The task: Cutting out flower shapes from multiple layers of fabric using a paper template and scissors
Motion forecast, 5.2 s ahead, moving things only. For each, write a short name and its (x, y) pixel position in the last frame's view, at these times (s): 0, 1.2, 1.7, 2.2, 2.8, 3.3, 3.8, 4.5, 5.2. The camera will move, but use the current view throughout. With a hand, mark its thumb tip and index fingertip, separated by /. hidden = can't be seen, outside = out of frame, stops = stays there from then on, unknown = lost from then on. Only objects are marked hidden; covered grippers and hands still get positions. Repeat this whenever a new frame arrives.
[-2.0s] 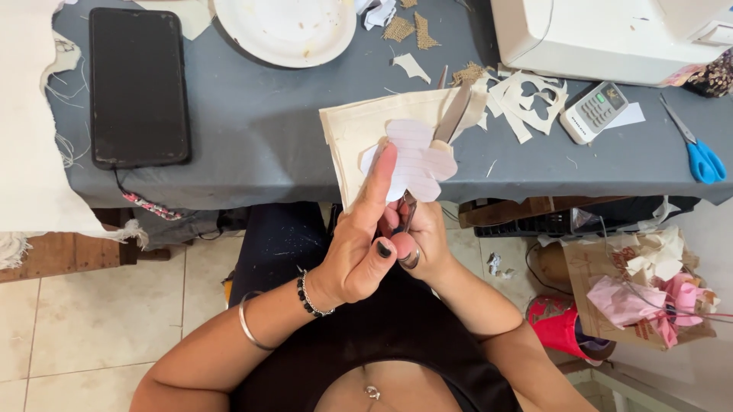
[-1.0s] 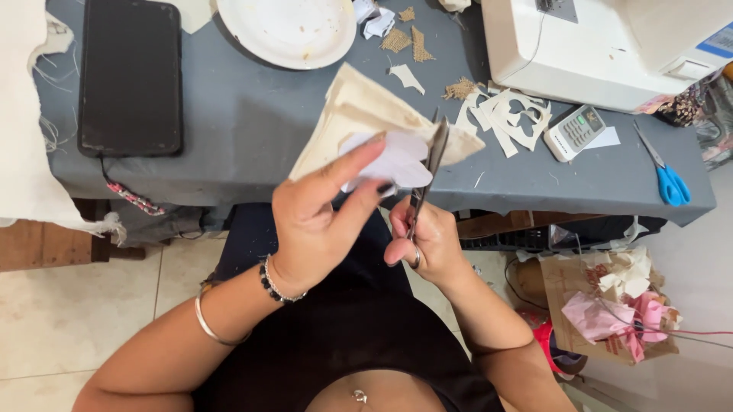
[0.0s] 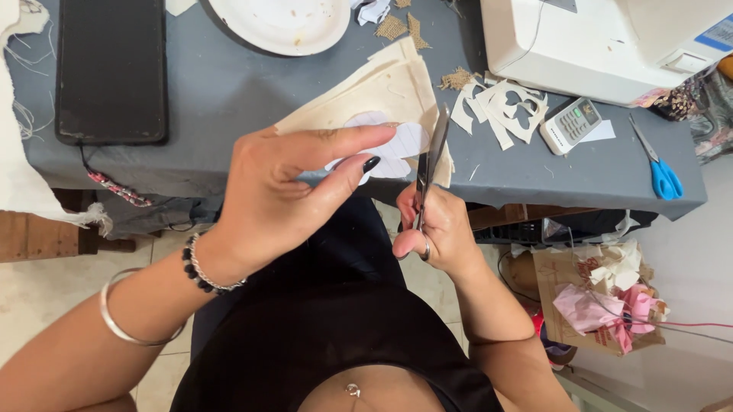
large metal scissors: (425, 183) (429, 193) (426, 195) (421, 195) (420, 199) (421, 198) (422, 197) (420, 209) (420, 209)
white paper flower template: (378, 145) (373, 152) (374, 157) (381, 154) (371, 153) (372, 151) (370, 154) (366, 167) (373, 174)
layered cream fabric: (372, 109) (384, 114) (392, 120) (402, 114) (413, 119) (417, 115) (424, 129) (421, 150) (433, 151)
left hand: (361, 155)/(387, 140) (348, 159)/(389, 149) (352, 160)/(394, 155) (329, 144)/(357, 181) (344, 136)/(376, 161) (336, 128)/(375, 160) (327, 133)/(369, 170) (400, 146)/(385, 153) (393, 126)/(390, 119)
right hand: (403, 249)/(412, 222) (414, 261)/(423, 233) (422, 266)/(412, 231) (420, 265)/(413, 230) (414, 264)/(416, 237) (410, 263)/(414, 231) (414, 266)/(421, 236) (430, 275)/(420, 237) (429, 270)/(422, 235)

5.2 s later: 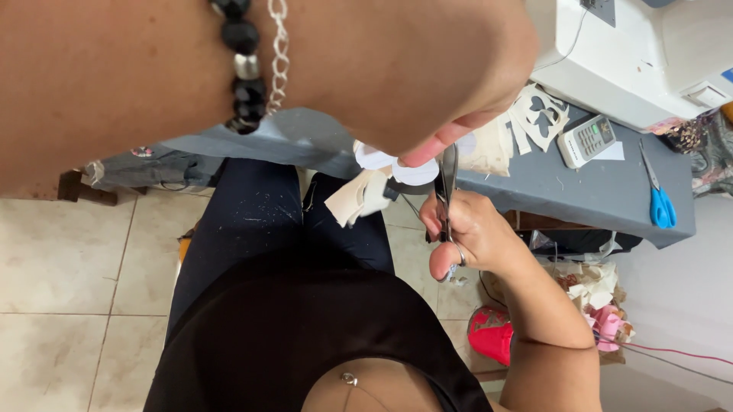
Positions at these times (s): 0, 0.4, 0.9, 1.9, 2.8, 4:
large metal scissors: (444, 204) (440, 190) (435, 189) (444, 194) (436, 187) (434, 180)
white paper flower template: (410, 160) (406, 161) (400, 157) (426, 138) (439, 172) (425, 169)
layered cream fabric: (479, 147) (473, 149) (466, 151) (476, 98) (454, 123) (431, 125)
left hand: (440, 114)/(441, 106) (396, 123)/(427, 130) (389, 135)/(425, 133) (393, 117)/(423, 117) (427, 161)/(451, 166) (399, 167)/(431, 162)
right hand: (448, 267)/(438, 230) (435, 263)/(436, 223) (434, 259)/(441, 223) (448, 262)/(423, 224) (432, 260)/(406, 220) (402, 246)/(418, 228)

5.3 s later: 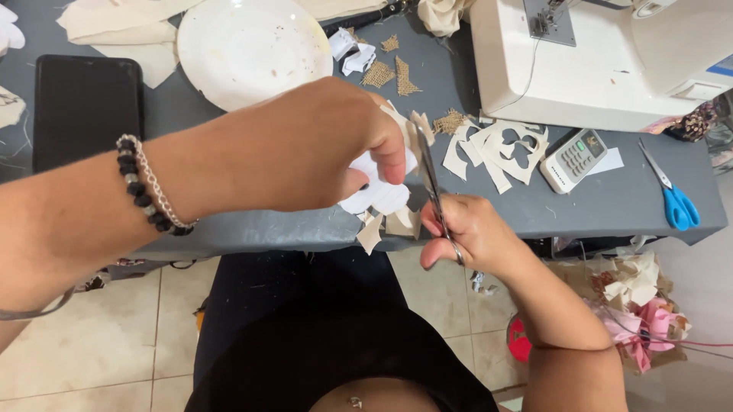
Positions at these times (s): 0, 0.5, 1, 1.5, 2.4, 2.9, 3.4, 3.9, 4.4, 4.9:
large metal scissors: (432, 191) (536, 205) (473, 199) (504, 187) (381, 296) (386, 264) (385, 265) (390, 263) (395, 256) (410, 255)
white paper flower template: (378, 183) (380, 235) (359, 266) (343, 235) (310, 191) (335, 235) (332, 241) (331, 244) (323, 244) (338, 239)
layered cream fabric: (395, 172) (406, 205) (395, 249) (379, 212) (324, 179) (358, 220) (355, 223) (354, 226) (344, 228) (345, 230)
left hand: (358, 174)/(388, 183) (327, 202)/(363, 236) (313, 231)/(355, 257) (362, 245)/(357, 205) (324, 188)/(332, 182) (344, 235)/(338, 251) (338, 244)/(342, 248) (339, 248)/(341, 254) (334, 246)/(337, 255) (339, 241)/(292, 269)
right hand: (428, 260)/(441, 231) (426, 248)/(473, 205) (387, 243)/(435, 223) (393, 218)/(446, 209) (393, 385)/(373, 336) (374, 360)/(371, 301) (374, 358)/(375, 296) (378, 353)/(381, 299) (377, 337)/(393, 299) (397, 330)/(416, 297)

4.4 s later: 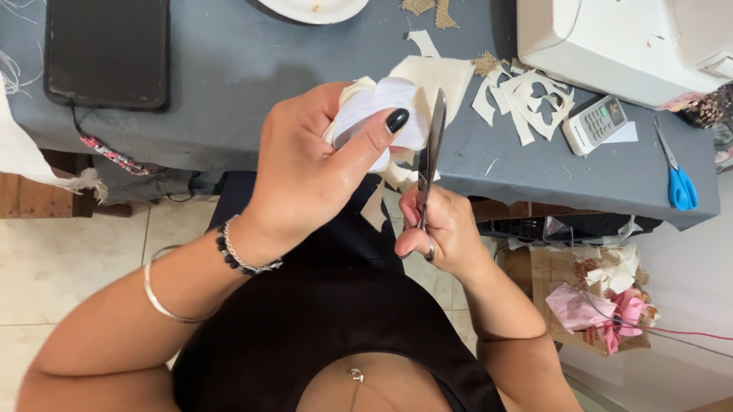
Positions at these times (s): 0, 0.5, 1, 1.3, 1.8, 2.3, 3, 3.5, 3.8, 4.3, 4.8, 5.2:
large metal scissors: (426, 174) (438, 179) (439, 172) (440, 174) (436, 170) (428, 161) (418, 150) (417, 154) (419, 154) (420, 157) (426, 158) (428, 157)
white paper flower template: (380, 118) (394, 117) (403, 128) (399, 132) (395, 129) (388, 126) (391, 136) (391, 144) (390, 147) (392, 152) (396, 155) (398, 154)
layered cream fabric: (407, 101) (403, 107) (409, 117) (405, 119) (401, 117) (400, 109) (404, 108) (398, 113) (397, 116) (399, 122) stops
left hand: (396, 115)/(390, 136) (393, 123)/(343, 145) (404, 127)/(352, 146) (403, 134)/(333, 131) (394, 131)/(322, 128) (402, 129)/(337, 142) (416, 129)/(398, 167) (401, 140)/(390, 162) (404, 142)/(390, 165) (411, 143)/(391, 195) (418, 149)/(400, 191) (409, 148)/(397, 186)
right hand: (402, 248)/(415, 222) (418, 249)/(436, 225) (438, 253)/(430, 210) (435, 253)/(439, 216) (425, 246)/(439, 212) (429, 247)/(426, 211) (395, 236)/(396, 202) (392, 241)/(395, 214) (394, 240)/(400, 215) (396, 245)/(391, 206) (393, 239)/(401, 214) (403, 240)/(411, 215)

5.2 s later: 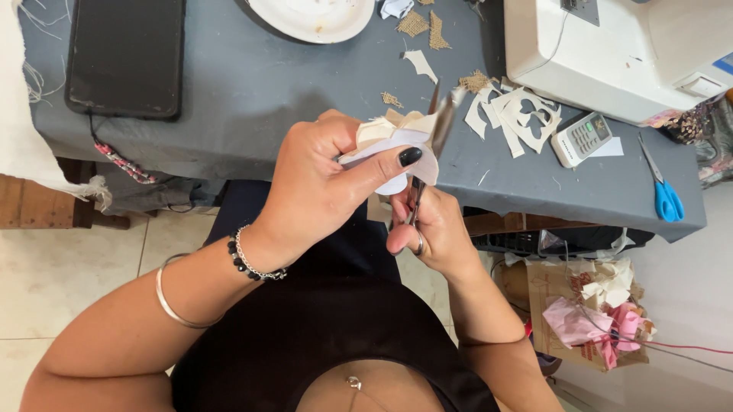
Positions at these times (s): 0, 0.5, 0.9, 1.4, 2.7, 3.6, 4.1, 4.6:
large metal scissors: (424, 166) (428, 166) (432, 167) (440, 160) (434, 174) (444, 179) (470, 166) (441, 151)
white paper flower template: (395, 160) (400, 160) (391, 159) (390, 162) (383, 163) (386, 156) (370, 147) (374, 135)
layered cream fabric: (395, 133) (400, 135) (393, 134) (392, 140) (391, 143) (390, 140) (378, 131) (383, 122)
left hand: (406, 154)/(395, 190) (412, 154)/(399, 194) (403, 156)/(335, 181) (394, 163)/(327, 169) (390, 170)/(355, 190) (387, 157)/(331, 169) (371, 151)/(302, 132) (376, 147)/(319, 113)
right hand: (401, 243)/(408, 221) (398, 240)/(405, 213) (399, 238)/(415, 211) (420, 240)/(426, 200) (431, 254)/(420, 215) (424, 249)/(442, 222) (445, 238)/(465, 217) (446, 227)/(449, 197)

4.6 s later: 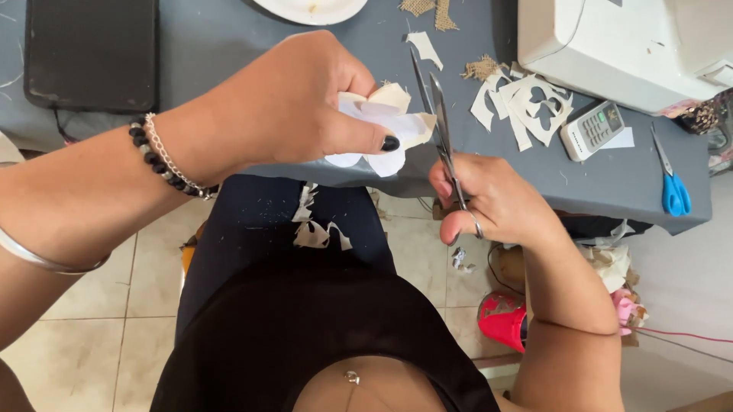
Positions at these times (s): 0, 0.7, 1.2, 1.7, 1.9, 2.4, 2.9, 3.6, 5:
large metal scissors: (444, 149) (451, 143) (456, 97) (450, 104) (450, 104) (450, 104) (450, 104) (450, 104) (453, 137)
white paper flower template: (372, 133) (366, 129) (328, 105) (325, 115) (348, 88) (355, 91) stops
layered cream fabric: (383, 119) (375, 115) (336, 94) (316, 121) (295, 112) (270, 81) (294, 64) (295, 92) (295, 161)
left hand: (375, 145)/(312, 109) (370, 140)/(305, 107) (357, 104)/(360, 114) (337, 124)/(327, 146) (306, 117)/(306, 147) (251, 76)/(286, 68) (265, 77)/(275, 32) (313, 102)/(317, 68) (324, 165)/(300, 114)
right hand: (447, 232)/(451, 196) (442, 219)/(464, 198) (501, 121)/(489, 84) (355, 120)/(368, 111) (372, 86)/(372, 84) (413, 98)/(412, 111) (376, 92)/(374, 80) (396, 82)/(397, 75) (377, 162)/(398, 144)

